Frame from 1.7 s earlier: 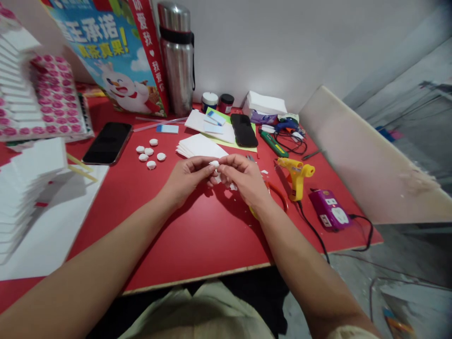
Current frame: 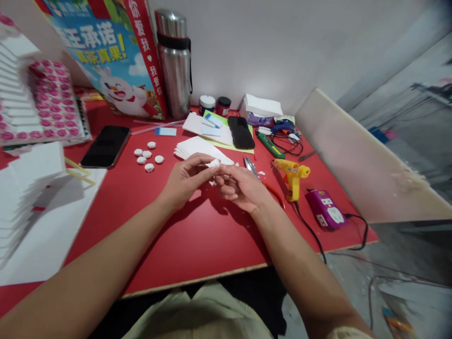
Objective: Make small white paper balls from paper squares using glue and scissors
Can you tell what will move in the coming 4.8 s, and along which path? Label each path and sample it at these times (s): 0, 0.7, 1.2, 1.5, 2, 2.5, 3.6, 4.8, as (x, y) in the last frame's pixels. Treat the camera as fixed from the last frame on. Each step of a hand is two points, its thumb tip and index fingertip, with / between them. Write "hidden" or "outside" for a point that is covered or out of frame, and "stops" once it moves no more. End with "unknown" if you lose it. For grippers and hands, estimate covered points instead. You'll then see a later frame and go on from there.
small white paper ball: (215, 165) (212, 167) (215, 169) (217, 170) (218, 171) (218, 173) (216, 171) (220, 175)
scissors with yellow and red handles: (262, 186) (258, 184) (260, 199) (239, 200) (237, 200) (237, 200) (237, 201) (248, 204)
left hand: (218, 168)/(220, 164) (211, 172)/(216, 163) (214, 175)/(216, 163) (214, 176)/(216, 166) (216, 177)/(217, 170) (214, 179)/(217, 172) (214, 179)/(216, 173) (218, 179)/(219, 176)
right hand: (218, 163)/(217, 174) (258, 194)/(263, 186) (243, 207)/(257, 181) (224, 214)/(237, 183) (223, 212)/(238, 184) (223, 214)/(237, 185) (225, 210)/(237, 187) (231, 215)/(247, 188)

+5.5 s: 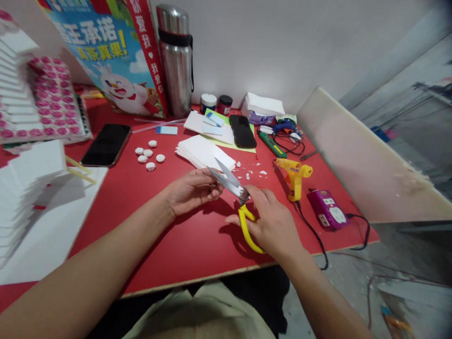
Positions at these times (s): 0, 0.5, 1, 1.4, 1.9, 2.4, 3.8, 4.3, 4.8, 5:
small white paper ball: (222, 176) (222, 178) (223, 177) (223, 178) (223, 178) (221, 175) (211, 168) (212, 170) (150, 137) (152, 141)
scissors with yellow and red handles: (244, 203) (252, 204) (246, 204) (246, 204) (262, 190) (258, 183) (264, 183) stops
left hand: (220, 181)/(222, 176) (222, 179)/(222, 179) (219, 185)/(225, 174) (220, 182)/(225, 175) (221, 181)/(222, 173) (228, 180)/(221, 174) (214, 167)/(214, 174) (216, 169)/(214, 176) (153, 136)/(156, 136) (159, 149)/(156, 149)
right hand: (229, 214)/(243, 187) (238, 209)/(247, 194) (228, 217)/(245, 186) (232, 213)/(246, 188) (262, 196)/(270, 184) (254, 186)/(262, 183) (212, 170)/(207, 165) (212, 171)/(208, 168) (224, 163)/(217, 161) (222, 166)/(214, 162)

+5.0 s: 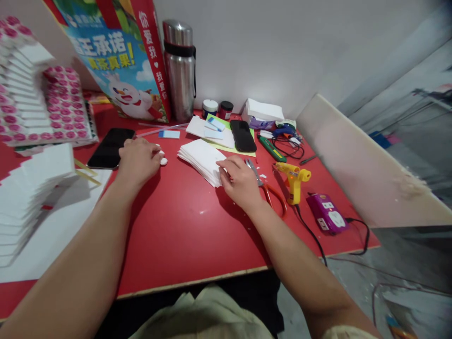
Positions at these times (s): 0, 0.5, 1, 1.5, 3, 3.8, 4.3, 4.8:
small white paper ball: (156, 145) (160, 155) stops
white paper square: hidden hidden hidden hidden (207, 159) (208, 157) (237, 127) (203, 166)
left hand: (162, 152)/(159, 152) (154, 142)/(157, 142) (200, 164)/(200, 147) (170, 154)/(173, 144) (190, 154)/(193, 139) (192, 156)/(197, 145) (190, 148)/(185, 126) (191, 148)/(191, 142)
right hand: (223, 169)/(215, 166) (225, 170)/(217, 166) (225, 172)/(217, 169) (219, 171)/(219, 164) (212, 175)/(216, 177) (211, 172)/(214, 172) (249, 137)/(250, 144) (210, 166)/(220, 168)

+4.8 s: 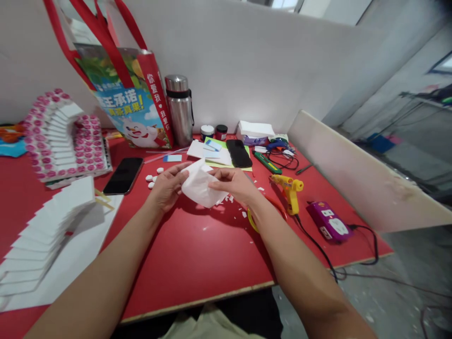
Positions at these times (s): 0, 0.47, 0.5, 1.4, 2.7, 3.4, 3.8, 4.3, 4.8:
white paper square: (202, 185) (206, 190) (206, 190) (212, 186) (214, 193) (216, 195) (217, 194) (218, 195) (222, 202)
left hand: (191, 170)/(191, 164) (195, 176)/(188, 174) (194, 175)/(187, 174) (192, 176)/(192, 173) (200, 179)/(204, 176) (202, 180)/(200, 182) (195, 183)/(201, 178) (199, 182)/(204, 177) (205, 188)/(211, 182)
right hand: (208, 185)/(217, 185) (207, 181)/(213, 181) (207, 180)/(214, 181) (215, 178)/(211, 171) (214, 187)/(206, 172) (208, 182)/(209, 178) (214, 184)/(209, 176) (218, 186)/(206, 185) (212, 195)/(206, 194)

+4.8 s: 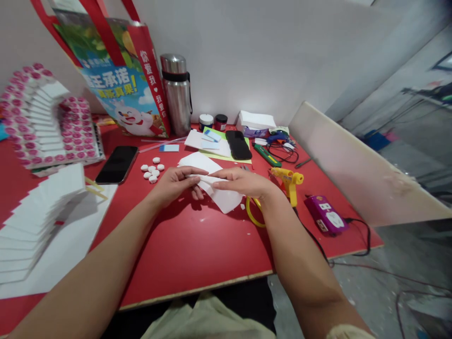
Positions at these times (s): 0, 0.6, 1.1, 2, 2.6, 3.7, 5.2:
white paper square: (220, 193) (220, 191) (219, 191) (220, 184) (223, 190) (223, 199) (231, 195)
left hand: (204, 178)/(209, 173) (196, 172)/(200, 171) (202, 172)/(202, 174) (197, 169)/(204, 168) (202, 174)/(204, 175) (204, 181)/(203, 184) (206, 185)/(204, 191)
right hand: (211, 186)/(204, 185) (223, 198)/(206, 177) (208, 187)/(195, 165) (222, 177)/(210, 169) (214, 176)/(209, 168) (215, 159)/(209, 167) (207, 182)/(215, 189)

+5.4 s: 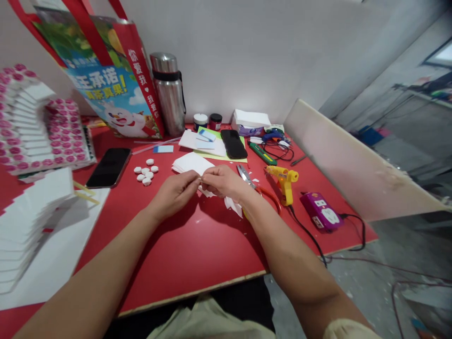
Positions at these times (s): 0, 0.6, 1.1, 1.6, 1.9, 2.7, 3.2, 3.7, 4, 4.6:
white paper square: (226, 199) (202, 190) (203, 189) (206, 191) (211, 193) (201, 190) (219, 200) (216, 203) (219, 202) (221, 202)
left hand: (201, 181)/(197, 189) (201, 186)/(198, 192) (197, 180)/(194, 191) (200, 182)/(195, 191) (197, 185)/(192, 192) (196, 181)/(191, 191) (198, 180)/(192, 189) (197, 179)/(196, 183) (195, 183)/(198, 172) (201, 184)/(203, 169)

